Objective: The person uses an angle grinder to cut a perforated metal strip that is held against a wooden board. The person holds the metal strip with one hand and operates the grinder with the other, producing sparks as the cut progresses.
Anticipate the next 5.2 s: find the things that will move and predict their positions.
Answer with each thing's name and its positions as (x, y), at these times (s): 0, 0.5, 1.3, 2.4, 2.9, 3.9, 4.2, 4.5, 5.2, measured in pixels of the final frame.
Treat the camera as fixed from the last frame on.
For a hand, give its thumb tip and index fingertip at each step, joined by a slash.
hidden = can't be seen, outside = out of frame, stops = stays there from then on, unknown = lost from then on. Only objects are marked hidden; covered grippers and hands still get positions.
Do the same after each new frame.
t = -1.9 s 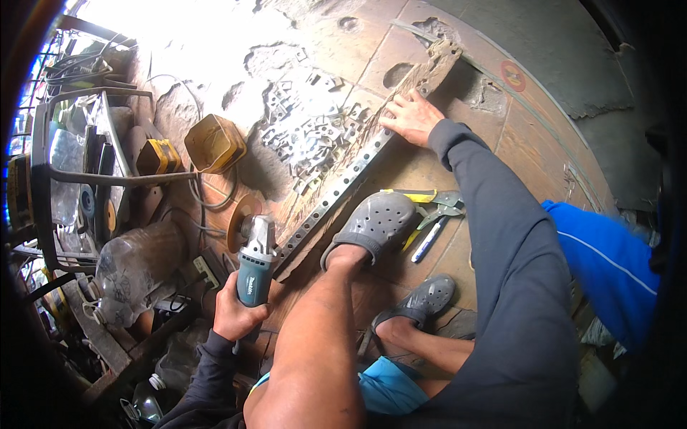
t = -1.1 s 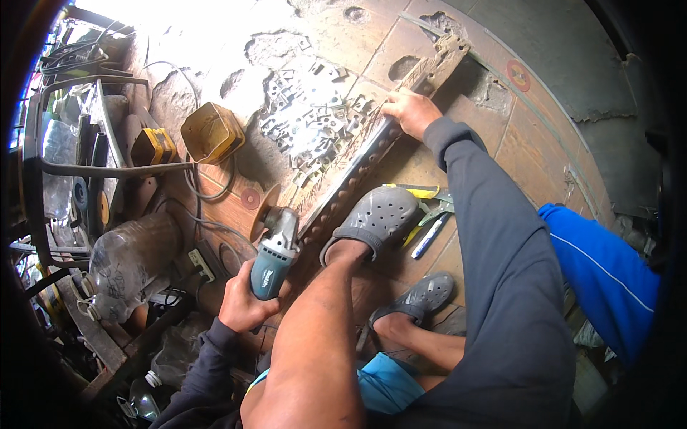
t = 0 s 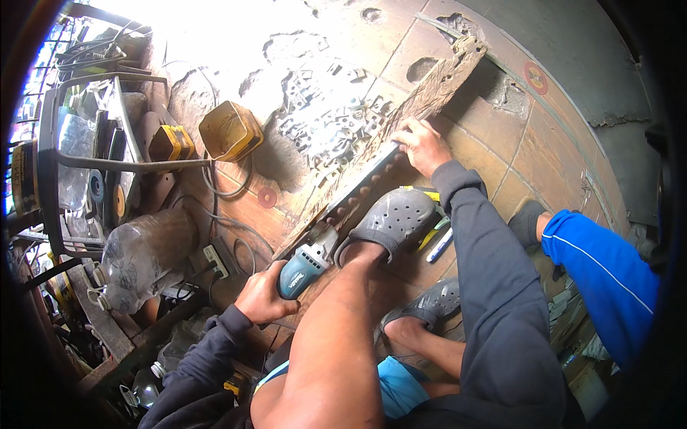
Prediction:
teal angle grinder: (308, 260) (309, 256) (308, 252) (305, 248) (305, 245) stops
left hand: (295, 305)/(286, 264) (294, 303)/(286, 261) (296, 299)/(288, 258) (292, 292)/(283, 259) (292, 289)/(283, 258) (288, 287)/(282, 256) (288, 286)/(282, 253) (288, 287)/(283, 253) (289, 284)/(287, 247)
right hand: (403, 146)/(393, 139) (404, 141)/(392, 137) (402, 140)/(387, 135) (395, 137)/(383, 133) (395, 137)/(383, 131) stops

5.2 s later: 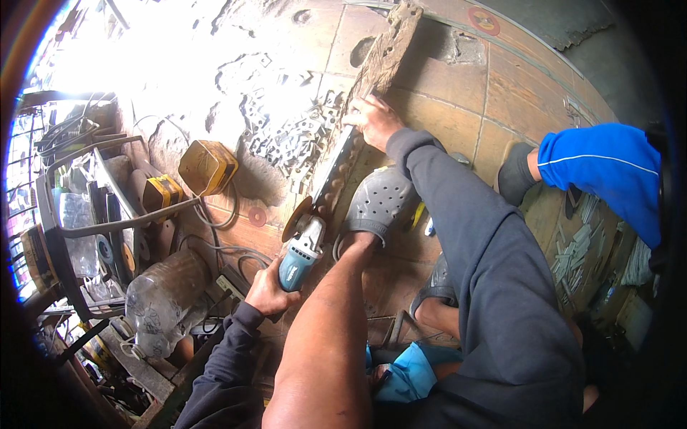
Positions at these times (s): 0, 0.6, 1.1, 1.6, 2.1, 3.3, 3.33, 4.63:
teal angle grinder: (302, 248) (305, 245) (305, 245) (306, 242) (307, 243) (309, 239) (309, 239) (310, 234)
left hand: (298, 292)/(289, 258) (299, 291)/(291, 256) (301, 289)/(291, 255) (301, 288)/(292, 254) (302, 287)/(292, 253) (304, 283)/(294, 254) stops

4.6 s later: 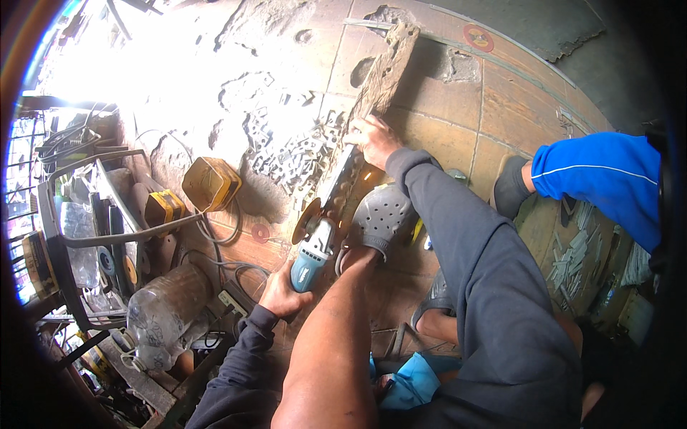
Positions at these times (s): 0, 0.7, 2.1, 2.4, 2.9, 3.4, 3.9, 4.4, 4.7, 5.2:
teal angle grinder: (313, 250) (313, 248) (312, 249) (312, 249) (313, 245) (313, 245) (314, 240) (315, 239) (315, 236) (314, 233)
left hand: (310, 293)/(300, 264) (310, 292)/(300, 264) (309, 292)/(300, 263) (308, 292)/(298, 264) (309, 289)/(300, 260) (310, 288)/(300, 260) (312, 285)/(303, 257) (312, 284)/(303, 254) stops

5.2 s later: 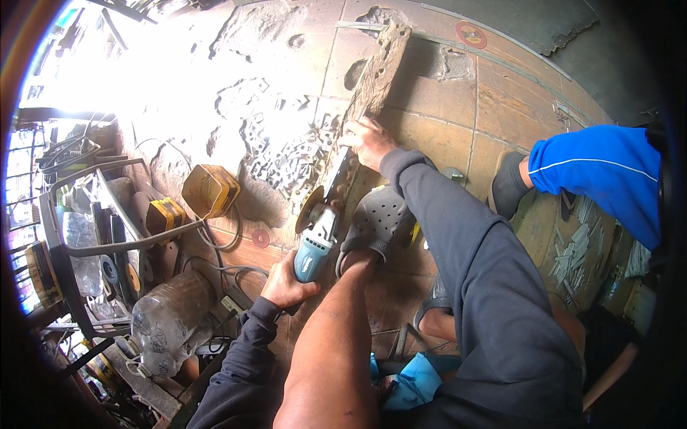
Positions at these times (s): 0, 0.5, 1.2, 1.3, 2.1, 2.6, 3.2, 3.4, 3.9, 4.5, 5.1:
teal angle grinder: (317, 238) (317, 238) (316, 237) (316, 237) (316, 235) (317, 232) (316, 232) (315, 231) (315, 232) (316, 226) (316, 224)

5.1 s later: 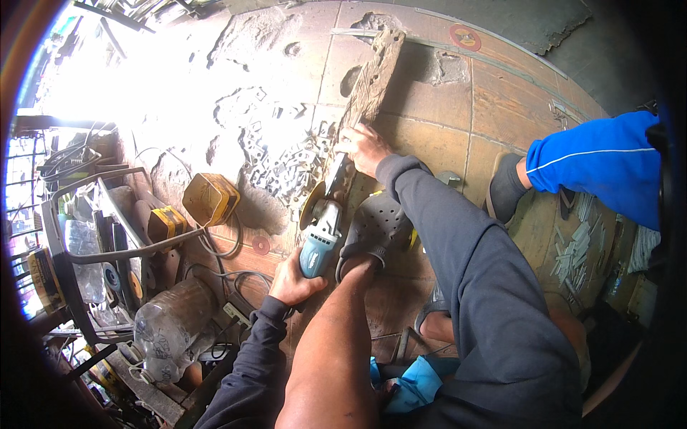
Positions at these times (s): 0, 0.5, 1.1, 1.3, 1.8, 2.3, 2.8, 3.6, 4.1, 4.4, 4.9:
teal angle grinder: (321, 233) (321, 230) (320, 230) (319, 230) (318, 227) (317, 227) (316, 223) (313, 225) (312, 221) stops
perforated metal strip: (335, 178) (334, 176) (333, 175) (332, 174) (332, 173) (330, 172) (329, 171) (326, 169) stops
left hand: (323, 281)/(310, 252) (324, 277)/(309, 248) (323, 278)/(308, 250) (322, 278)/(308, 249) (321, 275)/(308, 246) (319, 276)/(305, 248) (318, 272)/(305, 244) (315, 273)/(302, 245) (313, 270)/(299, 240) stops
right hand: (349, 153)/(335, 150) (348, 152)/(336, 150) (347, 150)/(335, 148) (347, 150)/(334, 148) (346, 150)/(332, 149) (345, 150)/(331, 149) (344, 151)/(330, 148) (341, 148)/(328, 147) (338, 147)/(325, 145) stops

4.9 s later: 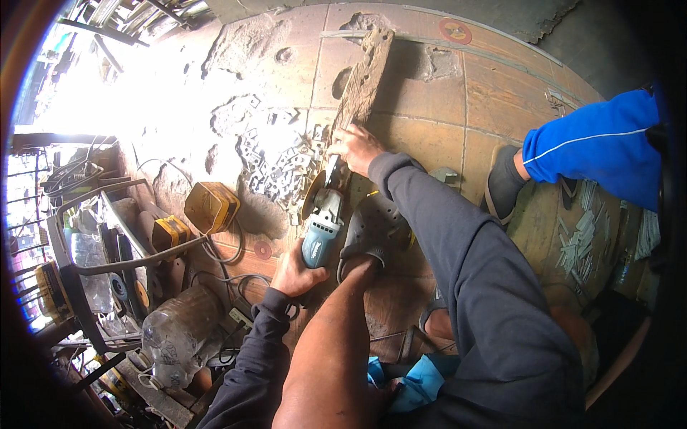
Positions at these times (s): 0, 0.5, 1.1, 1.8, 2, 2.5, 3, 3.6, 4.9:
teal angle grinder: (322, 223) (321, 223) (318, 221) (300, 225) (293, 231) (312, 227) (318, 214) stops
left hand: (325, 271)/(312, 243) (323, 271)/(310, 241) (321, 269)/(308, 240) (311, 274)/(297, 241) (303, 281)/(289, 249) (314, 276)/(299, 243) (320, 264)/(305, 232) stops
right hand: (342, 154)/(330, 153) (339, 152)/(328, 152) (337, 150)/(326, 150) (339, 148)/(325, 143) (342, 137)/(330, 135) stops

